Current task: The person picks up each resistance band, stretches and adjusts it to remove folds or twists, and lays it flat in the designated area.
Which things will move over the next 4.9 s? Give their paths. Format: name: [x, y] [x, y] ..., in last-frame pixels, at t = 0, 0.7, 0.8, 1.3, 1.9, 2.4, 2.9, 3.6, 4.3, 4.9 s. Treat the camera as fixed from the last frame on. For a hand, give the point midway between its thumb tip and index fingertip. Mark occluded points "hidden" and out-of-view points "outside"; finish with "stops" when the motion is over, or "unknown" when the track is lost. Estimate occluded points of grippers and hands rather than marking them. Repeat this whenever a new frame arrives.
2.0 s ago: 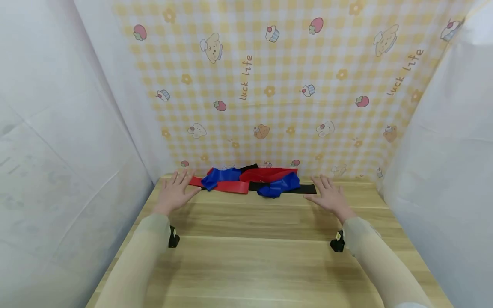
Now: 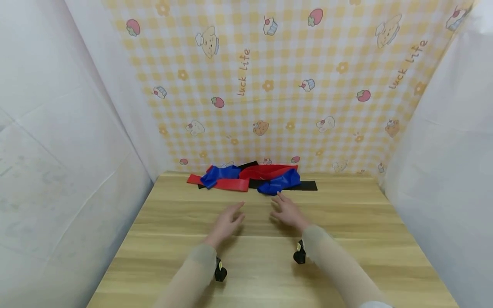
blue resistance band: [280, 181] [280, 181] [280, 181] [280, 181] [273, 197] [276, 205] [272, 209] [270, 210] [271, 206] [274, 208]
left hand: [240, 210] [249, 207] [249, 207] [249, 206] [254, 209] [255, 216] [244, 217] [240, 216] [237, 214] [235, 213]
right hand: [268, 207] [262, 204] [262, 203] [263, 202] [255, 212] [254, 218] [285, 207] [297, 205] [301, 204] [309, 205]

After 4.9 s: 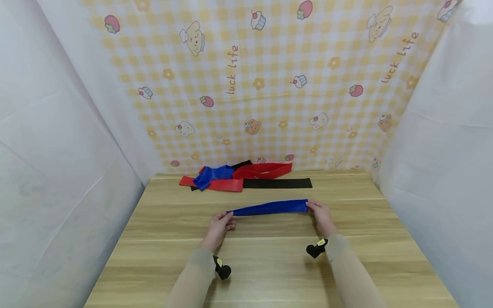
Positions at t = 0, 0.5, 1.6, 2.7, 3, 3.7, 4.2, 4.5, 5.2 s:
blue resistance band: [269, 208] [270, 210] [267, 210] [257, 210] [254, 211] [250, 214] [252, 216] [251, 217] [247, 218]
left hand: [229, 215] [229, 216] [228, 213] [217, 215] [213, 219] [209, 223] [214, 230] [216, 239] [214, 245]
right hand: [304, 204] [305, 205] [304, 202] [293, 199] [291, 198] [285, 198] [284, 195] [283, 194] [275, 188]

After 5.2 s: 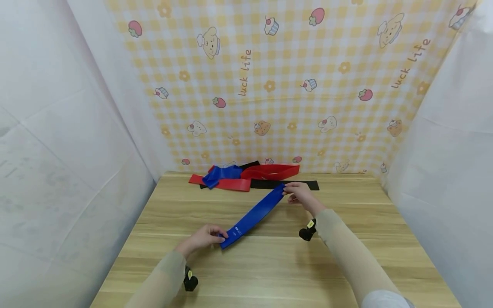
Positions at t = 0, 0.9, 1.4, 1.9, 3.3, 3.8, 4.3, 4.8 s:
blue resistance band: [254, 216] [249, 217] [246, 216] [242, 217] [233, 219] [228, 219] [226, 221] [226, 223]
left hand: [222, 241] [221, 246] [220, 248] [219, 252] [218, 256] [217, 256] stops
right hand: [282, 188] [274, 185] [269, 183] [262, 181] [242, 182] [235, 184] [231, 185] [231, 188]

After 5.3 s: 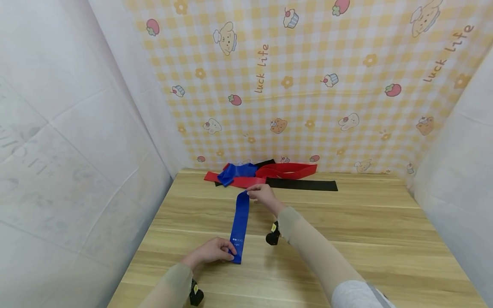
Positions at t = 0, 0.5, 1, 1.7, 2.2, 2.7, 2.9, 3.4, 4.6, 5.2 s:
left hand: [231, 259] [231, 259] [232, 260] [232, 262] [233, 261] [233, 261] [233, 259] [233, 255] [234, 248] [228, 209]
right hand: [244, 192] [241, 196] [240, 197] [238, 204] [237, 213] [252, 196] [257, 193] [255, 191] [254, 188] [243, 181]

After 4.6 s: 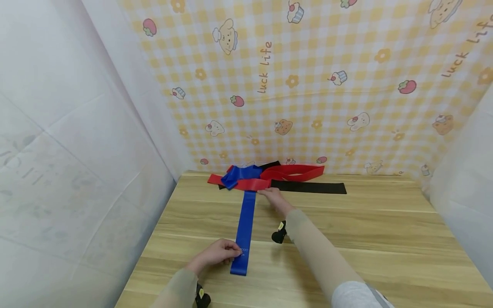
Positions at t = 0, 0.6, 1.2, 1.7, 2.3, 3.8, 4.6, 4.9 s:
red resistance band: [243, 184] [242, 185] [226, 187] [224, 189] [218, 183] [238, 181] [261, 193] [265, 206]
left hand: [237, 255] [231, 214] [221, 197] [215, 198] [205, 187] [220, 191] [238, 205] [241, 218]
right hand: [258, 192] [246, 185] [217, 202] [214, 203] [216, 199] [235, 178] [267, 183] [276, 189]

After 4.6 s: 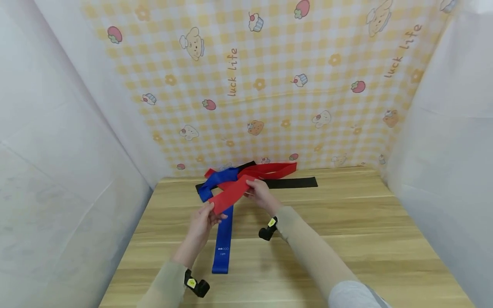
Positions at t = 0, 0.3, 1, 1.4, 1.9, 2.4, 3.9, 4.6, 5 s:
red resistance band: [236, 191] [240, 203] [246, 222] [247, 224] stops
left hand: [214, 204] [217, 216] [217, 236] [216, 241] [214, 242] [210, 241] [206, 234] [203, 225] [203, 223]
right hand: [242, 181] [251, 187] [262, 202] [265, 204] [269, 206] [274, 208] [279, 213] [282, 222] [280, 226]

